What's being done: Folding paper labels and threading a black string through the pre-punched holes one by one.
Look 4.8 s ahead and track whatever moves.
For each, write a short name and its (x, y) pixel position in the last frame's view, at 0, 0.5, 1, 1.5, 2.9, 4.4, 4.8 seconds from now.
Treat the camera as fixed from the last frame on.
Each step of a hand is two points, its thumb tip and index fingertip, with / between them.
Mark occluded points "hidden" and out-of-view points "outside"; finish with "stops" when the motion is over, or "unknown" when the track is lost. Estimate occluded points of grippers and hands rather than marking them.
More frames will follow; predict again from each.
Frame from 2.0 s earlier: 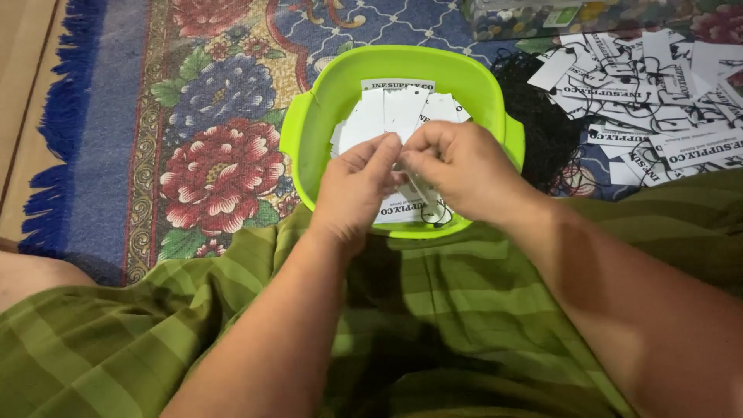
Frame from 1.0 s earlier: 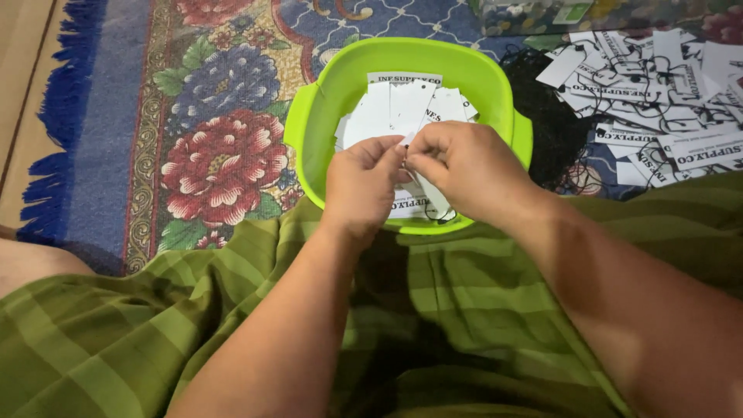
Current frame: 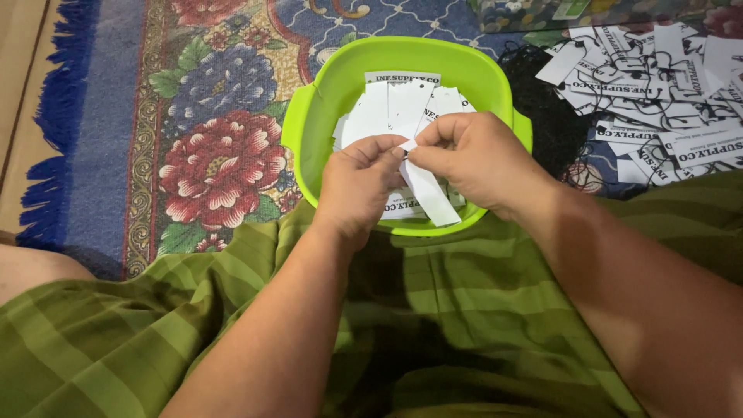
white paper label: (430, 193) (435, 176) (426, 174) (431, 168) hidden hidden hidden
left hand: (395, 153)/(404, 144) (412, 159)/(411, 162) (410, 162)/(413, 156) (407, 156)/(404, 146) (418, 207)/(418, 181) (400, 174)/(405, 164) (401, 174)/(409, 168)
right hand: (413, 158)/(416, 158) (431, 146)/(426, 148) (431, 158)/(430, 161) (436, 147)/(428, 148) (526, 108)/(523, 105) (488, 150)/(484, 135) (527, 130)/(511, 125)

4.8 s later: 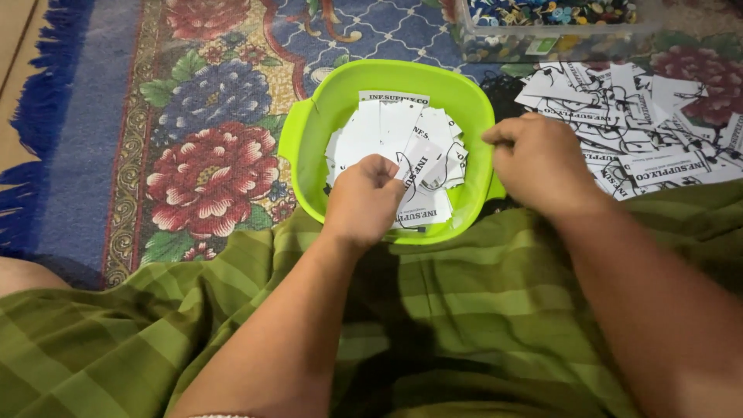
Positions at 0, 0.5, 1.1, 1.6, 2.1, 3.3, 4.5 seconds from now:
white paper label: (416, 171) (416, 169) (440, 205) (424, 206) (406, 164) (421, 186) (425, 192)
black string with fastener: hidden (505, 117) (492, 121) (489, 120) (446, 128) (422, 176) (415, 172)
left hand: (391, 188)/(398, 182) (393, 188)/(398, 183) (425, 184)/(421, 173) (415, 181)/(415, 178) (407, 175)/(405, 181) (418, 186)/(418, 187) (402, 172)/(417, 170)
right hand: (505, 150)/(490, 145) (517, 106)/(509, 94) (437, 169)/(421, 167) (428, 173)/(410, 172) (493, 107)/(473, 104) (444, 180)/(430, 187) (430, 173)/(428, 174)

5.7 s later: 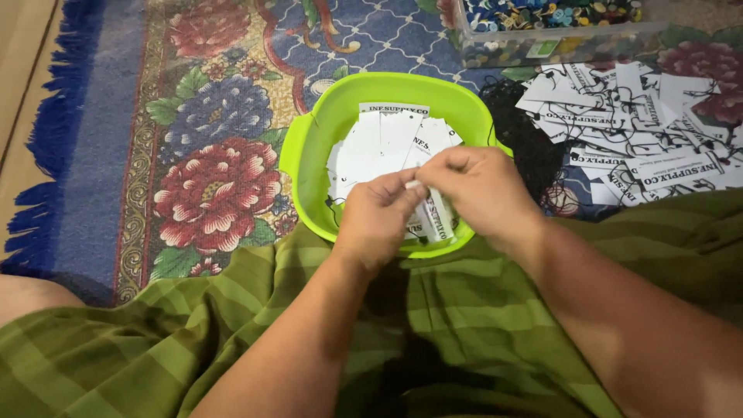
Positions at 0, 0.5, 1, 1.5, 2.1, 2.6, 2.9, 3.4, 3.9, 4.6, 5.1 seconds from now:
white paper label: (434, 215) (422, 207) (432, 203) (430, 210) (416, 198) (431, 200) (421, 209) (441, 205) (432, 194) (441, 194) (437, 203)
black string with fastener: (416, 178) (452, 174) (419, 176) (429, 180) (426, 189) (436, 170) (427, 167) (439, 171) (430, 174) (439, 170) (421, 180)
left hand: (417, 193)/(421, 179) (395, 176)/(400, 169) (409, 177)/(407, 182) (440, 191)/(416, 164) (418, 180)/(410, 174) (427, 187)/(406, 161) (424, 180)/(417, 176) (424, 182)/(432, 172) (434, 179)/(425, 171) (436, 191)/(432, 162) (420, 188)/(426, 174)
right hand: (424, 171)/(424, 181) (523, 97)/(541, 122) (437, 176)/(434, 182) (441, 180)/(435, 184) (440, 195)/(436, 199) (445, 194)/(441, 195) (449, 190)/(441, 191) (451, 181)/(451, 188) (445, 187)/(443, 191) (451, 175)/(449, 173) (438, 183)/(444, 182)

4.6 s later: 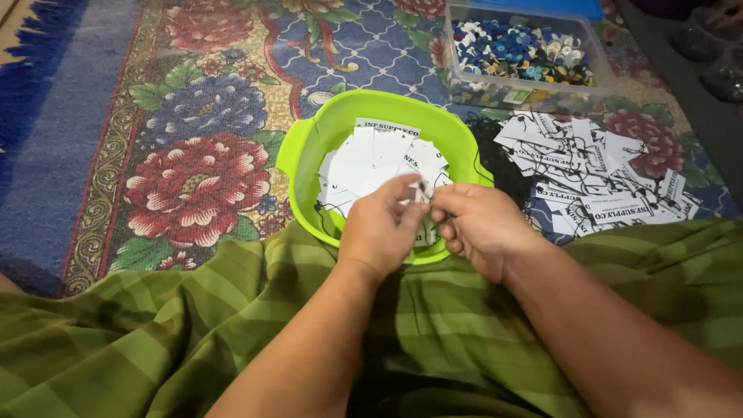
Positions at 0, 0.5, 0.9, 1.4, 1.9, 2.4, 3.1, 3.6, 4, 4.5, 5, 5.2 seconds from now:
white paper label: (424, 211) (421, 220) (424, 224) (423, 217) (482, 156) (543, 152) stops
black string with fastener: (423, 189) (405, 197) (418, 196) (405, 197) (507, 147) hidden hidden hidden hidden hidden hidden hidden
white paper label: hidden hidden hidden hidden hidden hidden (373, 203) (388, 218) (415, 244) (386, 210) (397, 209) (396, 213)
black string with fastener: hidden hidden hidden hidden hidden hidden hidden hidden hidden hidden (487, 151) (519, 139)
left hand: (421, 208)/(417, 182) (406, 204)/(409, 192) (408, 214)/(415, 189) (413, 215)/(396, 190) (384, 247)/(372, 209) (365, 233)/(363, 181) (370, 222)/(368, 212) (363, 178)/(353, 159) (420, 228)/(417, 224) (367, 163)/(374, 175) (398, 177)/(407, 195) (395, 176)/(407, 196)
right hand: (433, 196)/(429, 194) (421, 202)/(424, 202) (418, 202)/(421, 199) (416, 207)/(417, 207) (512, 150)/(503, 163) (484, 171)/(487, 165) (460, 174)/(458, 163) (484, 178)/(478, 166) (475, 178)/(477, 173) (499, 174)/(496, 164) (492, 146)/(488, 141) (536, 127)/(554, 111)

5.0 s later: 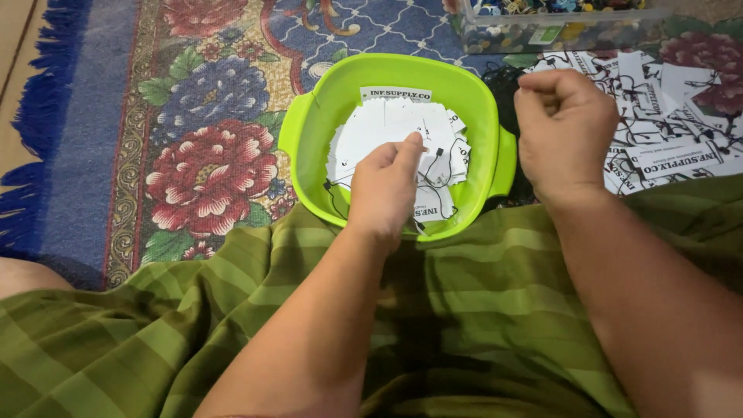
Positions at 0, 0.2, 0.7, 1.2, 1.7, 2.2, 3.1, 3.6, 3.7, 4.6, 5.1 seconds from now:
white paper label: (416, 176) (415, 181) (416, 181) (430, 188) (435, 196) (410, 169) (425, 186) (416, 175) (416, 172) (415, 161) (403, 160)
black string with fastener: (519, 99) (558, 78) (491, 120) (429, 160) (443, 150) (438, 138) (415, 157) (436, 133) (436, 128) (414, 130) (405, 145)
left hand: (414, 141)/(427, 160) (410, 140)/(427, 161) (411, 143)/(428, 161) (433, 167)/(433, 148) (440, 177)/(443, 176) (396, 153)/(404, 155) (424, 162)/(422, 164) (402, 160)/(408, 157) (401, 160)/(407, 158) (392, 155)/(399, 154) (373, 146)/(381, 143)
right hand: (526, 92)/(520, 87) (580, 61)/(602, 36) (542, 70)/(556, 41) (446, 162)/(425, 155) (455, 155)/(435, 141) (489, 130)/(480, 116) (430, 159)/(416, 150) (468, 107)/(461, 116) (475, 99)/(470, 107) (550, 112)/(547, 91) (444, 166)/(438, 164)

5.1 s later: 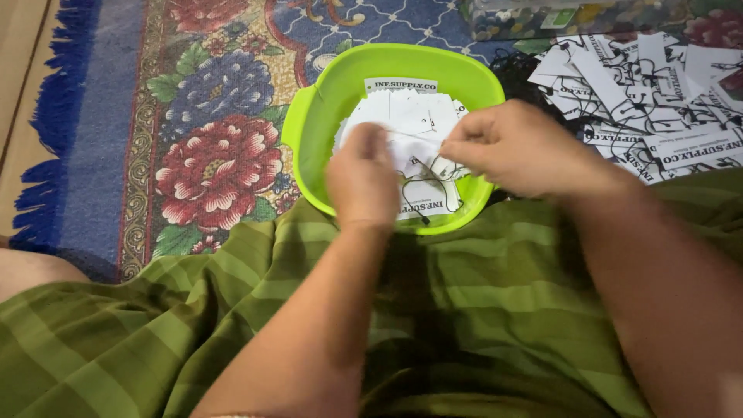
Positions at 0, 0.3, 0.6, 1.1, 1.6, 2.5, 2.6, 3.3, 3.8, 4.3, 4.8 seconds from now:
white paper label: (411, 152) (408, 153) (409, 150) (430, 194) (426, 191) (436, 186) (433, 182) (419, 184) (412, 178) (418, 169) (428, 160)
black string with fastener: (412, 137) (431, 99) (443, 118) (410, 146) (420, 149) (425, 154) (424, 154) (416, 163) (451, 112) (421, 146) (436, 140)
left hand: (379, 139)/(388, 136) (367, 142)/(371, 145) (384, 150)/(381, 136) (412, 149)/(409, 135) (411, 147)/(409, 139) (417, 156)/(399, 136) (414, 158)/(397, 139) (410, 158)/(384, 131) (408, 148)/(413, 139) (419, 149)/(422, 142) (433, 145)/(430, 137)
right hand: (452, 158)/(446, 155) (526, 58)/(524, 62) (553, 33)/(551, 50) (427, 153)/(415, 145) (440, 157)/(434, 153) (440, 163)/(437, 155) (437, 166)/(435, 157) (426, 172)/(429, 177) (509, 78)/(509, 76) (435, 154)/(438, 158) (441, 155)/(439, 159)

